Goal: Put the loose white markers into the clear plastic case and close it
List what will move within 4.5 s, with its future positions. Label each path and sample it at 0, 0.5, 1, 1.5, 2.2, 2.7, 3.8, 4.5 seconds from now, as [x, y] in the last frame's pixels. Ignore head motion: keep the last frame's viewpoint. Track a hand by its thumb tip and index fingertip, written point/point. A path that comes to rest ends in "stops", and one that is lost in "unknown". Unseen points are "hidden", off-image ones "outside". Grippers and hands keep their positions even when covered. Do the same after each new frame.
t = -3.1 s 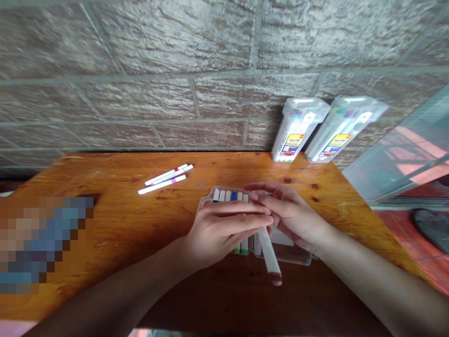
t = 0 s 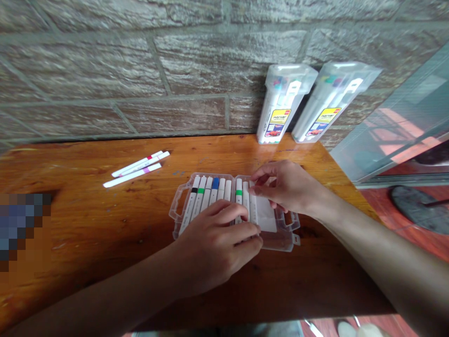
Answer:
right hand: [246, 192]/[251, 189] [246, 192]/[251, 189] [245, 194]/[251, 188] [247, 192]/[250, 186] [249, 189]/[250, 186] [251, 183]/[255, 179] [254, 183]/[252, 185] [253, 184]/[252, 185]

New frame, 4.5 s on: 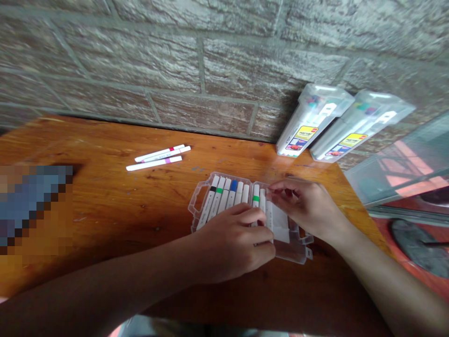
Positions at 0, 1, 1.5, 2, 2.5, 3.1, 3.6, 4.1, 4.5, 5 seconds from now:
white marker with purple band: [154, 164] [176, 159] [189, 160] [219, 165] [235, 154] [253, 176] [256, 178] [264, 176] [267, 177] [268, 177]
left hand: [271, 250]/[264, 251] [175, 158]/[178, 156] [186, 162]/[188, 159] [230, 134]/[235, 139] [230, 136]/[236, 146] [238, 179]/[240, 175] [235, 177]/[244, 172] [229, 185]/[243, 169] [229, 187]/[243, 171] [227, 181]/[244, 174]
right hand: [270, 193]/[268, 194] [285, 179]/[280, 180] [285, 179]/[280, 182] [276, 172]/[270, 189] [243, 181]/[245, 194] [271, 172]/[269, 174] [273, 174]/[271, 175] [280, 170]/[275, 179] stops

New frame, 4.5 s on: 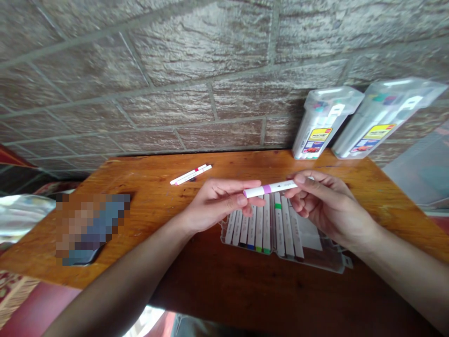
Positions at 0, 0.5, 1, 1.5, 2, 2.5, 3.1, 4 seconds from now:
left hand: [248, 198]/[259, 183] [245, 193]/[259, 185] [250, 196]/[259, 183] [250, 201]/[259, 184] [248, 197]/[259, 185] [251, 192]/[259, 183] [254, 191]/[256, 185] [258, 195]/[257, 191]
right hand: [293, 177]/[292, 186] [292, 177]/[292, 187] [294, 178]/[292, 186] [294, 179]/[293, 183] [292, 181]/[292, 184] [291, 178]/[291, 188] [287, 183]/[286, 191] [281, 189]/[281, 195]

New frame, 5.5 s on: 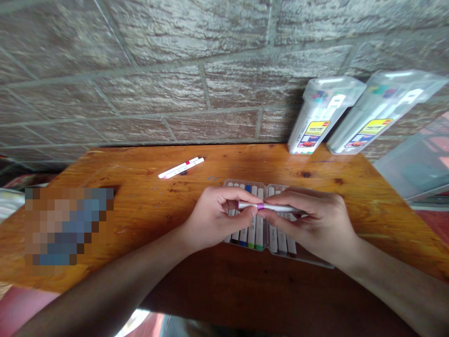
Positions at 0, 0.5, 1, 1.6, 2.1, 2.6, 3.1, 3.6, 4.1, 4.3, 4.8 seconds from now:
white marker with purple band: [272, 208] [272, 209] [273, 211] [270, 208] [266, 204] [262, 200] [256, 195] [251, 190] stops
left hand: [259, 212]/[264, 207] [260, 216]/[262, 210] [261, 211]/[264, 211] [262, 211]/[263, 209] [260, 204]/[258, 202] [256, 196]/[253, 195] [245, 185]/[246, 187] [236, 179]/[237, 179] stops
right hand: [262, 211]/[265, 207] [266, 213]/[263, 211] [263, 214]/[264, 213] [266, 211]/[258, 210] [265, 212]/[259, 205] [267, 206]/[261, 200] [268, 204]/[261, 197] [273, 202]/[263, 194] [278, 201]/[267, 191] [280, 200]/[268, 189] [278, 203]/[267, 190]

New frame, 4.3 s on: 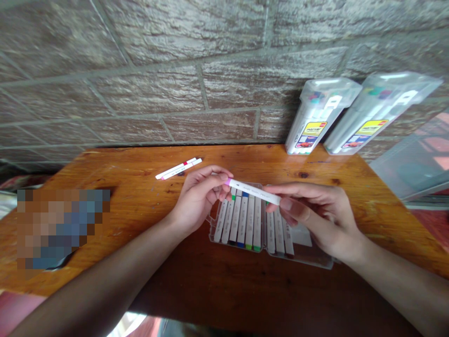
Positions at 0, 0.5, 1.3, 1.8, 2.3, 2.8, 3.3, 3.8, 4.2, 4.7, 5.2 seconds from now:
white marker with purple band: [248, 189] [247, 187] [252, 182] [261, 174] [264, 175] [262, 176] [261, 176] [260, 179] [260, 181] [266, 193] [271, 201]
left hand: [231, 178]/[232, 178] [231, 177]/[232, 177] [235, 174]/[239, 177] [231, 176]/[242, 168] [233, 181]/[245, 169] [233, 178]/[244, 171] [237, 177]/[243, 172] [241, 181]/[244, 177] [248, 186]/[245, 182] [253, 197]/[251, 192] [257, 210]/[260, 204]
right hand: [277, 201]/[265, 189] [275, 204]/[264, 191] [273, 189]/[270, 181] [286, 170]/[280, 167] [288, 169]/[282, 166] [288, 170]/[284, 167] [286, 173]/[282, 171] [283, 177]/[280, 174] [278, 181]/[278, 179] [266, 197]/[269, 191] [261, 207]/[268, 204]

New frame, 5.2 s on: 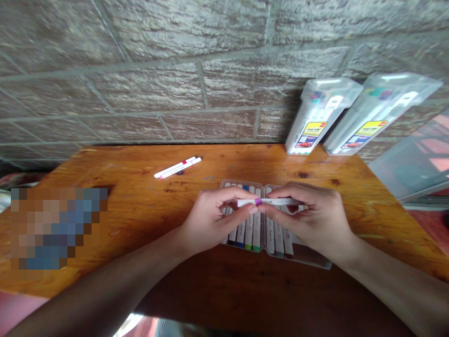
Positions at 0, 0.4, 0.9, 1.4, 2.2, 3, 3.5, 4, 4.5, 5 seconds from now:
white marker with purple band: [271, 201] [271, 202] [268, 200] [266, 196] [260, 188] [255, 185] [254, 184] [256, 187] [258, 180] [269, 180]
left hand: [257, 210]/[259, 204] [258, 210]/[260, 204] [257, 207]/[256, 204] [251, 197]/[251, 193] [246, 186]/[243, 184] [242, 178]/[240, 180] [241, 178]/[239, 180] [241, 177]/[239, 179] [237, 173]/[244, 178] [241, 189]/[255, 174]
right hand: [261, 207]/[267, 204] [261, 207]/[267, 205] [261, 207]/[265, 204] [266, 202]/[265, 197] [270, 197]/[266, 189] [282, 193]/[268, 181] [287, 194]/[270, 182] [291, 194]/[271, 182] [290, 177]/[276, 176] [293, 167]/[287, 170]

